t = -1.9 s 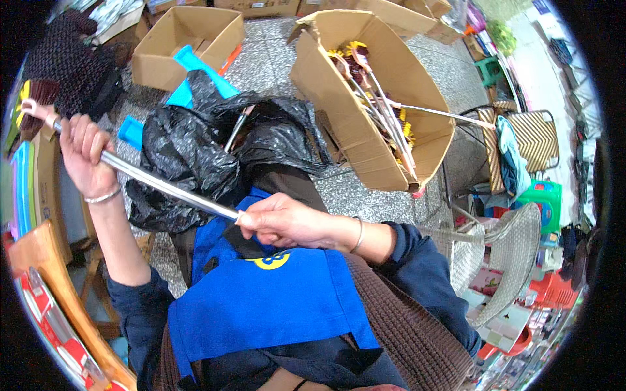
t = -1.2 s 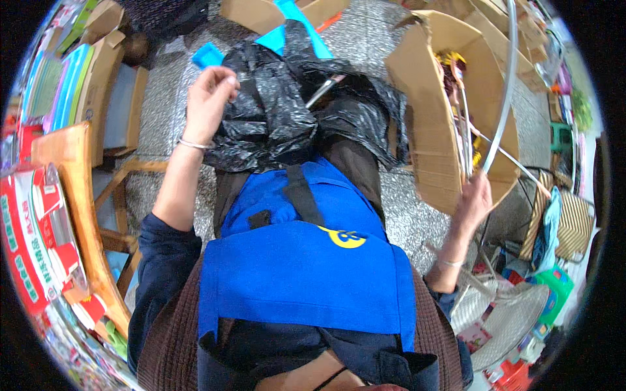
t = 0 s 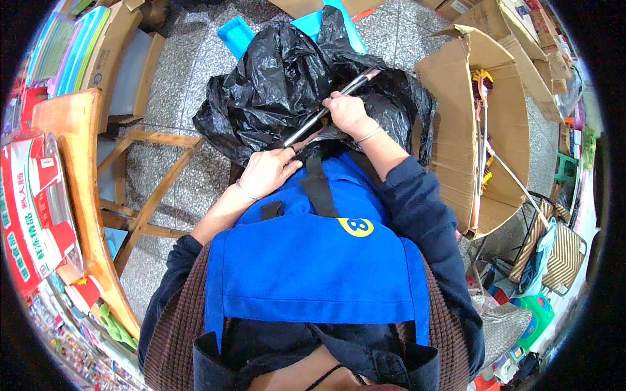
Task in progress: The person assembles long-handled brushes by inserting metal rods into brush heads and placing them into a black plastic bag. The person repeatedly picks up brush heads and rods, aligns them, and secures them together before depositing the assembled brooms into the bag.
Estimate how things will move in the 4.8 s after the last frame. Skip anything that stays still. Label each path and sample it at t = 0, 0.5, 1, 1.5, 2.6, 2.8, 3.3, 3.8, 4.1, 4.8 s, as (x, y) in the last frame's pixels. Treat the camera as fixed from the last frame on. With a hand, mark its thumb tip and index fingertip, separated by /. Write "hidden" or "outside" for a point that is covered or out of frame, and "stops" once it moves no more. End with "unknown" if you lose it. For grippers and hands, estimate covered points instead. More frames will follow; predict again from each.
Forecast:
metal rod with pink end cap: (328, 108) (431, 67) (404, 61) (388, 70) (569, 212) (468, 196) (430, 194) (420, 198) (465, 204) (453, 119)
black plastic bag: (308, 98) (308, 98) (305, 96) (304, 95) (303, 128) (327, 135) (326, 144) (326, 130) (326, 132) (326, 126)
metal rod: hidden (350, 146) (350, 146) (350, 146) (350, 146) (350, 146) (350, 146) (350, 146) (350, 146) (388, 158)
left hand: (299, 167)/(291, 161) (302, 174)/(291, 171) (300, 110)/(286, 81) (276, 86)/(274, 83) (74, 76)/(79, 66) (173, 89)/(170, 87) (215, 93)/(216, 76) (337, 114)/(322, 90) (340, 134)/(330, 106) (334, 145)/(331, 112)
right hand: (331, 108)/(330, 108) (392, 47)/(384, 58) (402, 79)/(414, 78) (383, 92)/(388, 90) (531, 198)/(529, 191) (449, 204)/(449, 207) (415, 200)/(414, 206) (407, 202)/(406, 203) (453, 189)/(457, 182) (442, 118)/(444, 115)

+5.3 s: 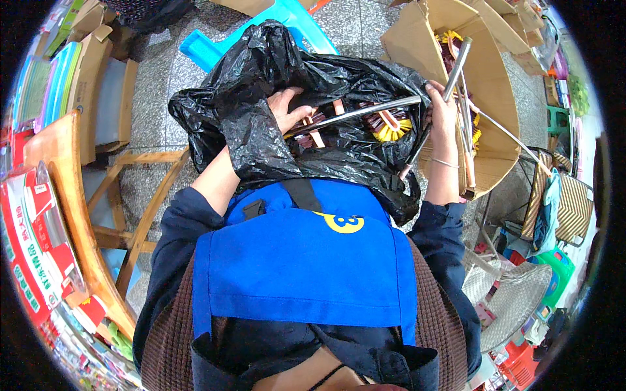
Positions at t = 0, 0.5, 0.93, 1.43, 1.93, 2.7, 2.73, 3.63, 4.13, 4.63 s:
metal rod with pink end cap: (440, 106) (445, 109) (401, 119) (398, 126) (390, 129) (392, 122) (396, 123) (342, 118) (349, 118) (341, 121)
pink brush head with yellow and maroon bristles: (387, 123) (387, 123) (380, 118) (373, 127) (351, 134) (333, 124) (331, 120) (211, 23) (206, 29) (203, 33)
metal rod: (357, 112) (369, 106) (368, 172) (366, 167) (321, 145) stops
left hand: (309, 110)/(298, 90) (323, 134)/(328, 116) (323, 161)/(330, 152) (327, 156)/(330, 142) (329, 145)/(330, 124) (308, 142)/(310, 129) (305, 140)/(308, 128) (246, 37)/(258, 22) (259, 45)/(266, 32) (269, 50)/(275, 39)
right hand: (428, 88)/(429, 85) (428, 101)/(431, 94) (382, 123)/(390, 111) (377, 143)/(384, 108) (367, 155)/(363, 121) (367, 136)/(369, 116) (372, 129)/(373, 115) (341, 126)/(339, 108) (344, 122)/(345, 101) (344, 122)/(333, 120)

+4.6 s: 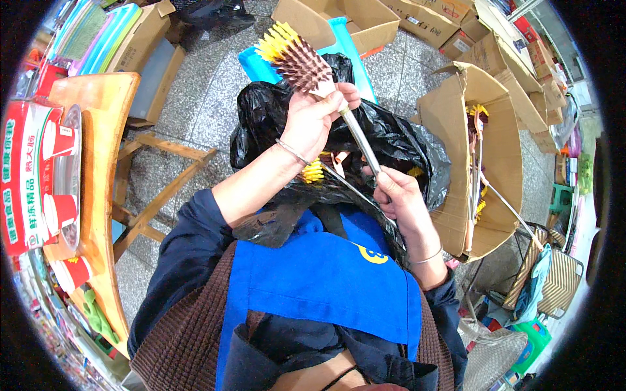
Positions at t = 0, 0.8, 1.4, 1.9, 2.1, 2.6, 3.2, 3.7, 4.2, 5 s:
metal rod with pink end cap: (377, 171) (392, 172) (383, 179) (380, 182) (377, 186) (384, 189) (464, 175) (440, 160) (419, 157) (386, 179)
pink brush head with yellow and maroon bristles: (301, 63) (295, 63) (307, 68) (308, 72) (310, 71) (323, 63) (388, 130) (386, 158) (379, 164) (283, 58)
left hand: (338, 94)/(344, 85) (329, 87)/(333, 77) (342, 102)/(345, 90) (343, 111)/(347, 100) (345, 109)/(351, 99) (352, 96)/(346, 101) (378, 180)/(397, 144) (380, 202)/(382, 123) (369, 183)/(372, 132) (279, 59)/(289, 55)
right hand: (380, 173)/(369, 169) (384, 175)/(391, 154) (378, 183)/(378, 169) (378, 183)/(374, 169) (379, 185)/(367, 176) (373, 188)/(377, 172) (438, 171)/(448, 137) (411, 152)/(416, 139) (390, 156)/(400, 146) (375, 183)/(379, 162)

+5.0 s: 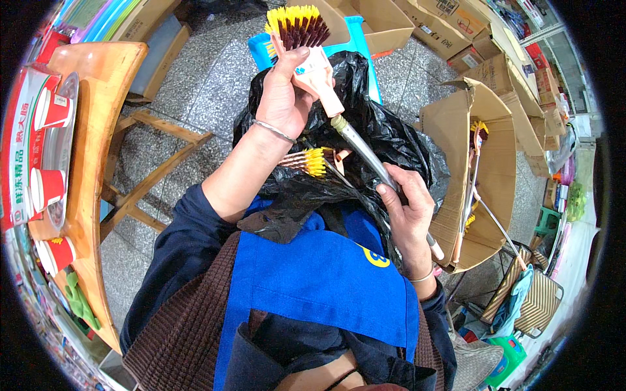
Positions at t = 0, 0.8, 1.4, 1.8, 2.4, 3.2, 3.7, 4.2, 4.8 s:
metal rod with pink end cap: (391, 186) (395, 182) (385, 183) (397, 181) (380, 185) (389, 185) (375, 185) (388, 186) (371, 184)
pink brush head with yellow and maroon bristles: (305, 49) (298, 47) (296, 53) (297, 53) (304, 55) (311, 61) (314, 67) (320, 70) (312, 73)
left hand: (301, 49)/(310, 47) (305, 55)/(306, 46) (316, 60)/(309, 47) (314, 61)/(305, 45) (313, 68)/(316, 59) (325, 78)/(318, 64) (329, 87)/(327, 71) (333, 91)/(330, 74) (324, 88)/(323, 75)
right hand: (380, 188)/(387, 169) (386, 178)/(395, 163) (374, 187)/(382, 164) (384, 177)/(394, 161) (378, 188)/(377, 176) (374, 175)/(384, 162) (376, 179)/(362, 179) (372, 176)/(377, 160) (363, 173)/(353, 172)

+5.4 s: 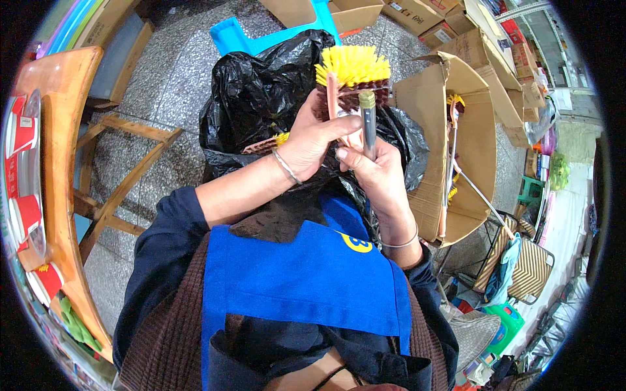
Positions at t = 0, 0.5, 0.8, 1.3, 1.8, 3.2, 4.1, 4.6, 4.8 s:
metal rod with pink end cap: (370, 158) (365, 156) (338, 167) (363, 167) (372, 165) (324, 155) (329, 154) (344, 148) (331, 157)
pink brush head with yellow and maroon bristles: (348, 93) (333, 82) (333, 73) (270, 43) (261, 50) (220, 25) (239, 22) (228, 32) (237, 29)
left hand: (359, 118)/(353, 97) (351, 109)/(385, 131) (344, 101)/(374, 124) (296, 56)/(338, 66) (293, 63)/(324, 81) (247, 32)/(261, 55) (265, 37)/(277, 58) (264, 46)/(275, 60) (271, 46)/(278, 64)
right hand: (341, 152)/(341, 148) (337, 151)/(337, 142) (325, 171)/(333, 127) (351, 167)/(356, 151) (351, 155)/(360, 136) (359, 198)/(343, 205) (362, 191)/(347, 209) (365, 179)/(369, 167) (356, 188)/(341, 195)

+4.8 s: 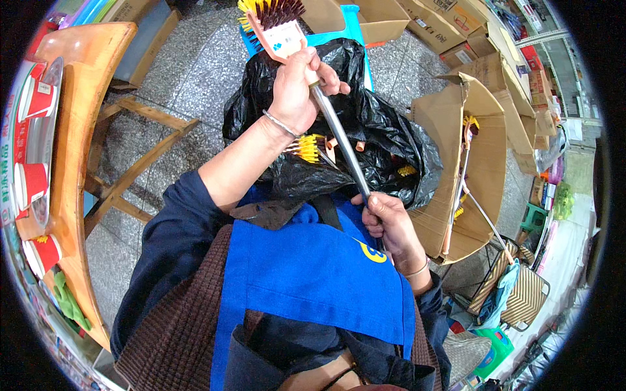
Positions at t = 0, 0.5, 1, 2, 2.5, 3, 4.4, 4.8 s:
metal rod with pink end cap: (352, 164) (378, 150) (352, 170) (347, 159) (345, 142) (343, 154) (348, 165) (483, 176)
pink brush head with yellow and maroon bristles: (276, 27) (248, 30) (272, 32) (247, 24) (201, 31) (231, 22) (276, 29) (507, 99)
left hand: (306, 49)/(312, 68) (286, 36)/(294, 58) (311, 51)/(304, 82) (285, 38)/(281, 56) (234, 31)/(226, 49) (270, 35)/(263, 57) (314, 48)/(313, 75) (321, 121)/(332, 120)
right hand: (372, 197)/(356, 203) (403, 194)/(412, 183) (383, 216)/(368, 230) (374, 218)/(373, 210) (400, 211)/(412, 190) (372, 217)/(375, 210) (371, 201)/(356, 210) (468, 214)/(461, 211)

